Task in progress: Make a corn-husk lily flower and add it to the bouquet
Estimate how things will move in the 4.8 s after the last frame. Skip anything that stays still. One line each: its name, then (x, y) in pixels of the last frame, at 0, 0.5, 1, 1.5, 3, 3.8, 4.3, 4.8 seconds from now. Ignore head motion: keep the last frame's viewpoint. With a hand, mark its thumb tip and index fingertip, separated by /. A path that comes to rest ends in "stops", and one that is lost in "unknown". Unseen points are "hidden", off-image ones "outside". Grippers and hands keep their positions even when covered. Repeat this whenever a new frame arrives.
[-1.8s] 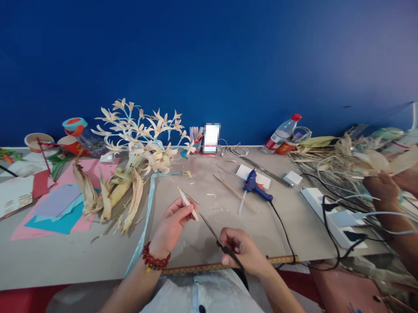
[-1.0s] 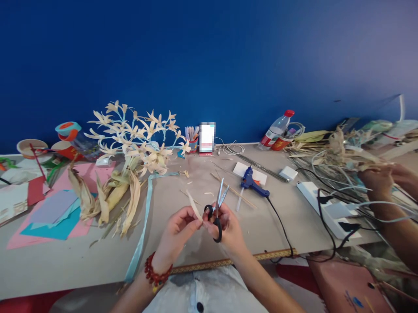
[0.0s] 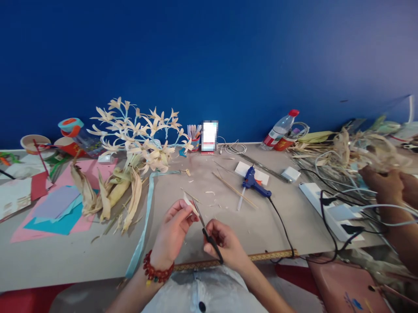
black-handled scissors: (206, 231) (205, 231) (205, 232) (209, 234) (211, 233) (216, 214) (206, 204) (220, 204)
small corn-husk petal strip: (190, 204) (189, 204) (189, 203) (190, 203) (191, 204) (194, 213) (197, 221) (197, 211)
left hand: (192, 206)/(190, 211) (191, 205)/(189, 211) (191, 205)/(189, 211) (193, 209)/(193, 214) (196, 213)/(191, 218) (195, 212)/(193, 216) (199, 218)/(197, 221) (192, 210)/(194, 207)
right hand: (205, 248)/(210, 239) (205, 247)/(209, 239) (203, 248)/(211, 240) (211, 251)/(214, 243) (208, 250)/(220, 240) (206, 226)/(215, 219) (197, 218)/(207, 208) (205, 213)/(212, 205)

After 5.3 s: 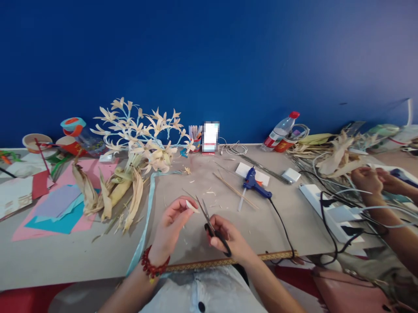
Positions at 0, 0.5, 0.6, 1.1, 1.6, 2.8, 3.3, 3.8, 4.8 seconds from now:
black-handled scissors: (211, 226) (210, 231) (210, 231) (211, 232) (218, 217) (207, 230) (209, 229) (219, 217) (215, 216)
small corn-husk petal strip: (191, 206) (193, 208) (193, 208) (192, 208) (197, 211) stops
left hand: (192, 208)/(193, 212) (194, 210)/(196, 214) (194, 210)/(196, 214) (194, 209)/(193, 214) (197, 212)/(197, 219) (196, 211)/(194, 219) (196, 212)/(195, 220) (193, 209)/(196, 216) (197, 215)/(195, 218)
right hand: (211, 240)/(212, 232) (208, 248)/(214, 237) (208, 249)/(214, 237) (208, 248)/(216, 238) (210, 229)/(215, 221) (204, 245)/(212, 236) (204, 241)/(215, 235) (206, 231)/(213, 218) (206, 225)/(212, 222)

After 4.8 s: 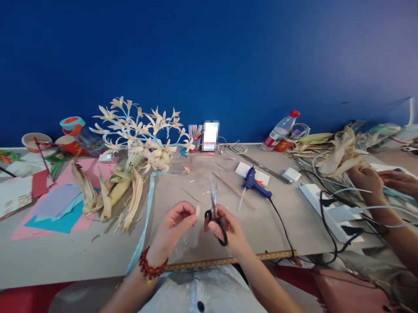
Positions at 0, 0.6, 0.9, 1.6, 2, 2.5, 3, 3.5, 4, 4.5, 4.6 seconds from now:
black-handled scissors: (214, 216) (204, 231) (204, 231) (204, 230) (210, 223) (204, 223) stops
left hand: (197, 215)/(195, 218) (194, 210)/(192, 213) (194, 210)/(192, 213) (194, 209)/(192, 212) (190, 209)/(189, 213) (195, 213)/(195, 221) (194, 215)/(196, 217) (187, 214)/(190, 217) (190, 213)/(194, 216) (190, 211)/(192, 216) (186, 209)/(189, 214)
right hand: (206, 224)/(211, 221) (201, 243)/(206, 237) (200, 243)/(207, 238) (198, 239)/(209, 238) (211, 231)/(218, 224) (206, 220)/(202, 207) (200, 213)/(200, 216) (203, 215)/(203, 219) (206, 213)/(206, 219) (207, 212)/(207, 217) (211, 210)/(211, 216)

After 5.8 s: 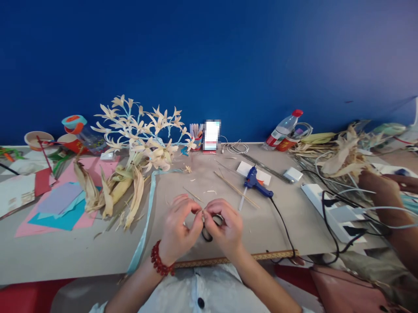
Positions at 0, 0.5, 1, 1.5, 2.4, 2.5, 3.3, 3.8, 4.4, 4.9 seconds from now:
small corn-husk petal strip: (203, 213) (204, 213) (202, 212) (198, 209) (200, 211) (196, 208) (200, 211) (201, 212) (202, 211) (202, 216)
right hand: (207, 211)/(207, 217) (211, 210)/(211, 215) (206, 213)/(205, 214) (216, 205)/(213, 207) (207, 208)/(206, 211) (215, 204)/(213, 206) (207, 210)/(206, 210) (210, 218)/(202, 205) (205, 203)/(209, 210) (202, 211)/(207, 216)

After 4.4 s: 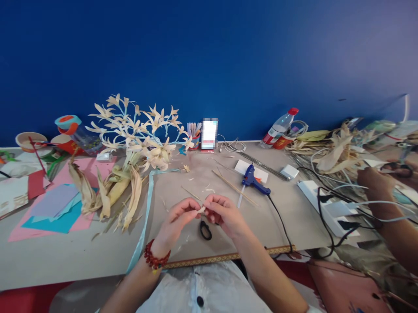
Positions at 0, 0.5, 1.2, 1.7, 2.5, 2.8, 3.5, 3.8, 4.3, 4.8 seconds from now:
small corn-husk petal strip: (201, 210) (201, 215) (201, 217) (203, 217) (203, 221) (202, 223) (198, 221) (199, 217) (186, 167) (186, 169)
left hand: (197, 210)/(200, 213) (200, 213)/(197, 218) (198, 217)/(196, 221) (197, 215)/(195, 220) (199, 219)/(195, 224) (196, 219)/(193, 225) (192, 218)/(190, 224) (188, 212)/(192, 212) (187, 203)/(189, 209) (170, 205)/(174, 216)
right hand: (203, 202)/(208, 209) (201, 211)/(206, 216) (206, 210)/(210, 216) (204, 216)/(205, 219) (202, 224)/(205, 224) (212, 219)/(213, 221) (208, 217)/(208, 219) (202, 210)/(205, 212) (189, 170)/(188, 170) (203, 212)/(200, 208)

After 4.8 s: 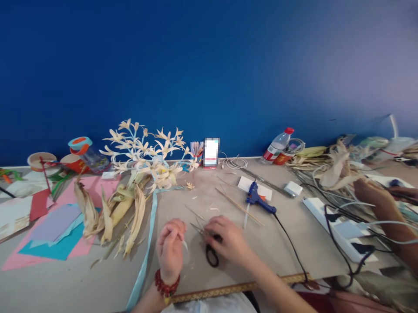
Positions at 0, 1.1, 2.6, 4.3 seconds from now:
black-handled scissors: (208, 239) (216, 242) stops
left hand: (177, 226)/(181, 239) (172, 237)/(179, 240) unknown
right hand: (209, 233)/(206, 229) (190, 233)/(189, 234) (199, 240)/(196, 244) (146, 243)/(139, 233)

